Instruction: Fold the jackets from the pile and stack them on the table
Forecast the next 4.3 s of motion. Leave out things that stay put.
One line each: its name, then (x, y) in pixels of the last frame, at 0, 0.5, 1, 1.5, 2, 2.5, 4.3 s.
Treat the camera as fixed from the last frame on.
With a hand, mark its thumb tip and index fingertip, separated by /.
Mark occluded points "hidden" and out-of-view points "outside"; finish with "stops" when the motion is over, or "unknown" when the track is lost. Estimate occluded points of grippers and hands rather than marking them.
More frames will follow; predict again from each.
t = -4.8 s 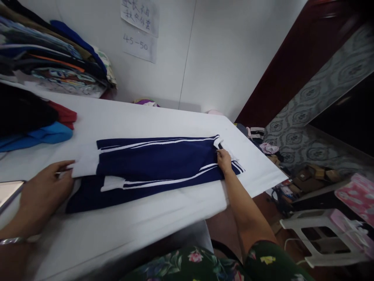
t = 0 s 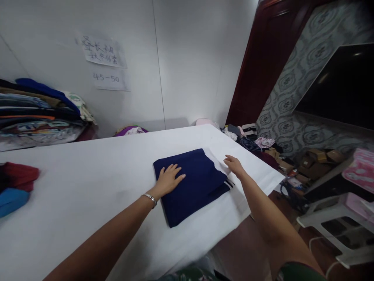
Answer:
left hand: (183, 174)/(181, 168) (178, 151)/(174, 156) unknown
right hand: (224, 163)/(223, 159) (218, 183)/(216, 189) (215, 180)/(216, 192) (223, 178)/(222, 189) (227, 184)/(232, 195) (200, 162)/(201, 153) (221, 166)/(223, 167)

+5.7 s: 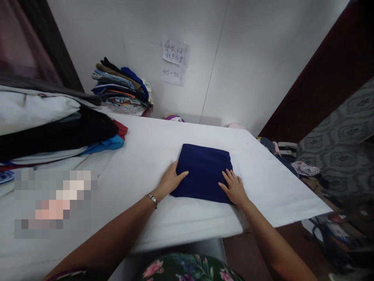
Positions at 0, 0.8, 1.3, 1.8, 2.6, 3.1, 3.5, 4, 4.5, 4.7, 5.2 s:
left hand: (187, 172)/(180, 161) (173, 196)/(179, 190) (172, 196)/(181, 194) (176, 193)/(183, 193) (185, 192)/(197, 189) (190, 196)/(192, 200) (187, 195)/(195, 194) (210, 194)/(213, 194) (209, 196)/(212, 197) (209, 195)/(214, 195) (212, 199)/(216, 193)
right hand: (220, 183)/(222, 173) (181, 145)/(184, 143) (184, 146)/(182, 144) (184, 144)/(186, 144) (200, 146)/(204, 150) (199, 145)/(204, 150) (211, 147)/(215, 152) (211, 148)/(215, 150) (215, 146)/(217, 146) (217, 156)/(219, 152) (219, 165)/(222, 160)

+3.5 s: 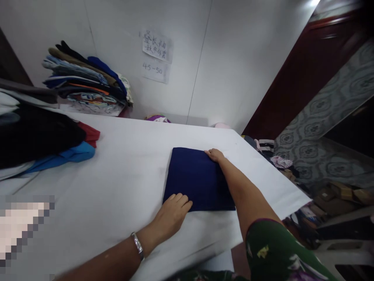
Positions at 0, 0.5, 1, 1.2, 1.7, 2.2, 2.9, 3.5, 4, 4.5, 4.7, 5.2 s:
navy jacket with white trim: (199, 178) (196, 179) (198, 178) (200, 178) (200, 178) (200, 178) (202, 178) (200, 179) (200, 179) (204, 181) (205, 183) (207, 176)
left hand: (183, 209)/(191, 206) (207, 203)/(210, 203) (206, 205)/(210, 206) (207, 204)/(211, 203) (210, 209)/(214, 201) (181, 171)/(173, 167) (182, 172)/(172, 164) (181, 173)/(172, 164) (182, 172)/(170, 166) (184, 175)/(176, 166) (186, 179)/(179, 171) (219, 211)/(216, 208)
right hand: (203, 150)/(207, 155) (203, 150)/(207, 152) (207, 149)/(209, 149) (210, 160)/(212, 154) (214, 169)/(216, 163) (226, 181)/(228, 173) (240, 189)/(239, 182) (218, 187)/(222, 175) (227, 184)/(230, 174) unknown

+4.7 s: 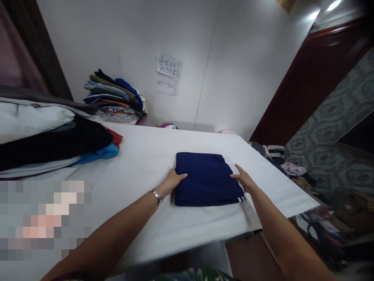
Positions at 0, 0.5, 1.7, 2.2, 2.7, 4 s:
navy jacket with white trim: (207, 178) (208, 171) (208, 170) (206, 170) (205, 171) (204, 174)
left hand: (190, 174)/(185, 169) (217, 200)/(215, 200) (180, 178)/(176, 179) (183, 166)/(176, 175) (185, 160)/(185, 166) (186, 151)/(185, 156)
right hand: (230, 174)/(235, 164) (216, 149)/(217, 138) (235, 198)/(238, 191) (236, 184)/(239, 180) (231, 169)/(233, 167) (230, 159)/(230, 159)

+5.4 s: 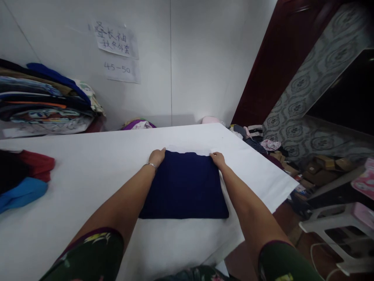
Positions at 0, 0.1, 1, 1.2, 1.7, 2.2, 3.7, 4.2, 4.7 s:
left hand: (166, 150)/(163, 153) (166, 152)/(163, 154) (157, 172)/(158, 179) (157, 173)/(159, 179) (156, 170)/(156, 170) (172, 176)/(166, 167) (186, 190)/(179, 177) (175, 215)/(174, 213) (161, 210)/(166, 210)
right hand: (210, 153)/(211, 155) (210, 154)/(210, 154) (219, 176)/(220, 172) (217, 180)/(218, 173) (209, 181)/(210, 170) (188, 177)/(189, 166) (198, 167)/(200, 159) unknown

